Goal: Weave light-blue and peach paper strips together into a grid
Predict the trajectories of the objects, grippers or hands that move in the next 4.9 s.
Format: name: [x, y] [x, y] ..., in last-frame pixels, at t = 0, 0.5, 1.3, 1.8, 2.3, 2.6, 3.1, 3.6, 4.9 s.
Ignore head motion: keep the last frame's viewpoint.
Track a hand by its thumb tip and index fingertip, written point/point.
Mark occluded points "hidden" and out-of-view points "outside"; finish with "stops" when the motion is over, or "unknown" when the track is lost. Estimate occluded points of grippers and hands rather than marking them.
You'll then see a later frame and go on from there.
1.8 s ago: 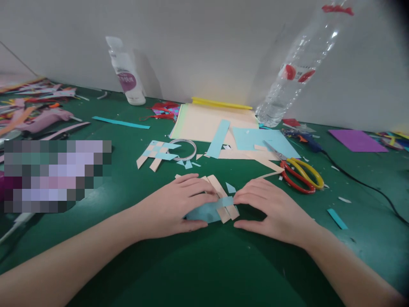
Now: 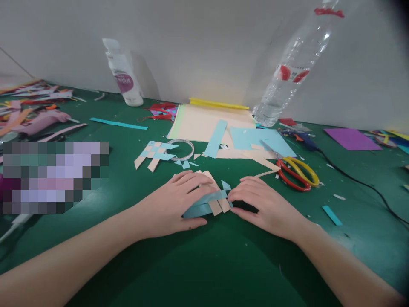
folded light-blue paper strip: [202, 211] [209, 202] [206, 209] [202, 208] [204, 208] [205, 206] [202, 210] [226, 213] [200, 205]
folded light-blue paper strip: [208, 199] [219, 194] [209, 198] [214, 198] [210, 198] [209, 195] [208, 197] [210, 197] [204, 192]
peach paper strip: [210, 196] [204, 185] [209, 191] [209, 195] [212, 193] [213, 190] [209, 192] [209, 191] [203, 186]
peach paper strip: [218, 191] [214, 184] [218, 190] [217, 192] [220, 191] [221, 190] [218, 193] [218, 192] [212, 187]
left hand: [203, 220]/[220, 195] [204, 204]/[214, 201] [205, 203]/[215, 200] [207, 213]/[222, 198] [205, 214]/[219, 193] [204, 206]/[214, 188] [202, 203]/[210, 194] [206, 213]/[201, 217] [201, 208]/[201, 210]
right hand: [234, 208]/[228, 206] [234, 203]/[227, 201] [235, 206]/[231, 203] [231, 209]/[227, 206] [235, 210]/[234, 207] [234, 212]/[233, 209] [233, 207]/[228, 203] [231, 216]/[238, 216] [227, 211]/[222, 198]

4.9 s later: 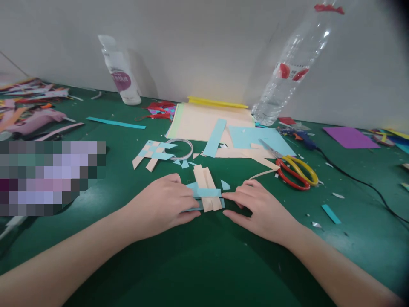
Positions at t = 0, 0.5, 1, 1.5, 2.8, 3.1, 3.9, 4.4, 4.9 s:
folded light-blue paper strip: [199, 206] [213, 218] [183, 213] [183, 213] [211, 221] stops
folded light-blue paper strip: [204, 193] [198, 204] [192, 202] [192, 201] [203, 206] [201, 206] [197, 203] [196, 201] [193, 194]
peach paper strip: [203, 187] [194, 195] [194, 195] [195, 194] [194, 192] [194, 192] [194, 191] [194, 192] [194, 200]
peach paper strip: [212, 187] [204, 196] [203, 195] [204, 194] [203, 193] [204, 192] [202, 192] [202, 193] [203, 201]
left hand: [200, 208]/[200, 211] [198, 211]/[182, 216] [186, 194]/[184, 187] [185, 188]/[190, 190] [198, 227]/[208, 225] [197, 229]/[208, 225] [194, 230]/[208, 222] [193, 231]/[207, 223] [194, 233]/[205, 224]
right hand: [226, 211]/[221, 198] [215, 202]/[218, 196] [218, 191]/[209, 191] [214, 195]/[204, 189] [208, 197]/[206, 194] [207, 194]/[208, 194] [210, 212]/[206, 202] [209, 207]/[207, 204] [213, 195]/[210, 191]

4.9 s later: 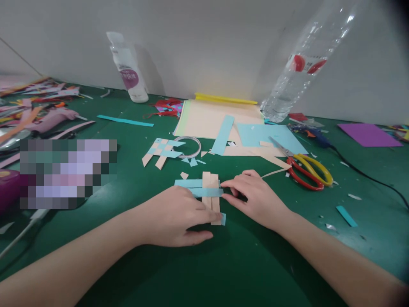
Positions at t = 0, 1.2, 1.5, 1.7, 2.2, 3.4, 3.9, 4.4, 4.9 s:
folded light-blue paper strip: [223, 219] [201, 213] [202, 212] [202, 209] [203, 209] [197, 211] [230, 209] stops
folded light-blue paper strip: [204, 193] [211, 190] [212, 190] [217, 187] [221, 184] [216, 189] [217, 188] stops
peach paper strip: [206, 199] [208, 194] [210, 194] [211, 194] [209, 177] [210, 197] [211, 195] [212, 195] [212, 192]
peach paper strip: [215, 200] [218, 193] [221, 194] [221, 194] [221, 195] [219, 196] [220, 195] stops
left hand: [207, 232]/[218, 224] [209, 219]/[208, 214] [212, 219]/[212, 209] [213, 214]/[211, 207] [214, 210]/[225, 204] [204, 216]/[207, 211] [208, 208]/[199, 213] [209, 207]/[198, 215] [210, 203]/[199, 212]
right hand: [225, 194]/[221, 190] [233, 214]/[233, 212] [236, 215]/[234, 212] [235, 215]/[229, 211] [234, 212]/[229, 212] [234, 213]/[228, 215] [235, 213]/[231, 214] [235, 213]/[231, 215] [235, 214]/[227, 209]

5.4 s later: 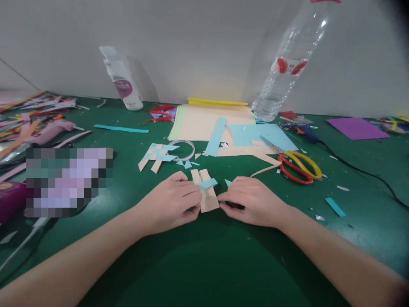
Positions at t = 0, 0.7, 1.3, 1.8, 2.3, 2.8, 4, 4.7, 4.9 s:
folded light-blue paper strip: [211, 203] [196, 203] [217, 199] [216, 196] [217, 197] [217, 195] [222, 191] [228, 185] [241, 173]
peach paper strip: [201, 191] [208, 195] [202, 204] [201, 203] [201, 202] [201, 199] stops
peach paper strip: [210, 191] [215, 194] [210, 201] [209, 200] [209, 199] [209, 196] stops
left hand: [198, 201]/[192, 210] [200, 200]/[212, 191] [201, 212]/[221, 197] [201, 212]/[219, 196] [202, 210]/[219, 194] [202, 209]/[218, 189] stops
right hand: [222, 205]/[218, 205] [226, 195]/[226, 200] [220, 200]/[222, 205] [223, 195]/[228, 203] [226, 195]/[227, 197] [225, 194]/[228, 198] [229, 192]/[229, 190] [235, 179]/[229, 189] [238, 175]/[230, 187]

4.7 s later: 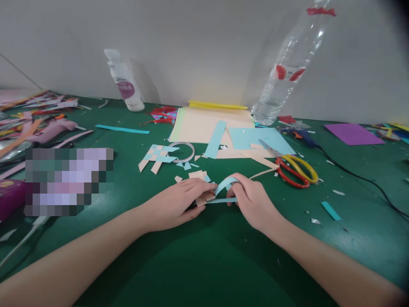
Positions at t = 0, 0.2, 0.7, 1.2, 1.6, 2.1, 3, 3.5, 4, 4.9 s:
folded light-blue paper strip: [226, 188] [238, 176] [224, 182] [233, 183] [233, 177] [226, 187] [215, 193] [226, 192] [227, 190] [227, 185]
folded light-blue paper strip: [207, 179] [208, 180] [212, 186] [209, 185] [209, 182] [200, 188] [198, 188] [192, 193] [198, 186] [210, 187]
peach paper strip: [200, 200] [200, 200] [197, 205] [193, 207] [193, 178] [191, 200] [194, 193] stops
peach paper strip: [209, 195] [208, 196] [207, 201] [205, 201] [201, 177] [201, 194] [203, 191] stops
left hand: [202, 207]/[218, 190] [202, 207]/[218, 191] [201, 212]/[218, 197] [200, 214]/[218, 198] [206, 215]/[222, 194] [193, 224]/[191, 210] [195, 215]/[186, 209] [190, 210]/[202, 177] [185, 194]/[204, 183] [185, 190]/[206, 188]
right hand: [233, 181]/[227, 191] [235, 177]/[228, 189] [223, 186]/[220, 187] [226, 178]/[225, 185] [225, 179]/[221, 182] [225, 188]/[222, 186] [212, 197]/[216, 197] [213, 200]/[217, 203] [216, 197]/[217, 200] [220, 180]/[220, 186]

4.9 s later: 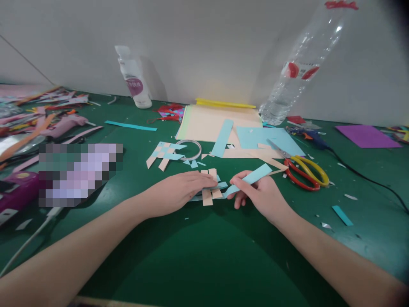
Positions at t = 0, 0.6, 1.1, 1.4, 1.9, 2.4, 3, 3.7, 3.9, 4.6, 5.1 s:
folded light-blue paper strip: [239, 184] [238, 186] [233, 188] [233, 188] [234, 194] [236, 191] [238, 194] [234, 198] [233, 200] [235, 198] [231, 200]
peach paper strip: [206, 193] [208, 196] [208, 175] stops
left hand: [195, 187]/[216, 186] [211, 213]/[225, 195] [210, 203]/[218, 202] [212, 201]/[221, 204] [212, 204]/[221, 206] [213, 204]/[221, 206] [211, 205]/[222, 198] [211, 207]/[223, 203] [210, 207]/[223, 202] [211, 207]/[213, 210] [214, 205]/[210, 208]
right hand: [232, 179]/[231, 184] [233, 179]/[234, 184] [233, 181]/[232, 183] [240, 173]/[231, 182] [233, 182]/[234, 195] [233, 193]/[241, 197] [234, 181]/[242, 200] [232, 191]/[247, 199] [232, 192]/[246, 200] [234, 187]/[244, 199] [234, 192]/[242, 200]

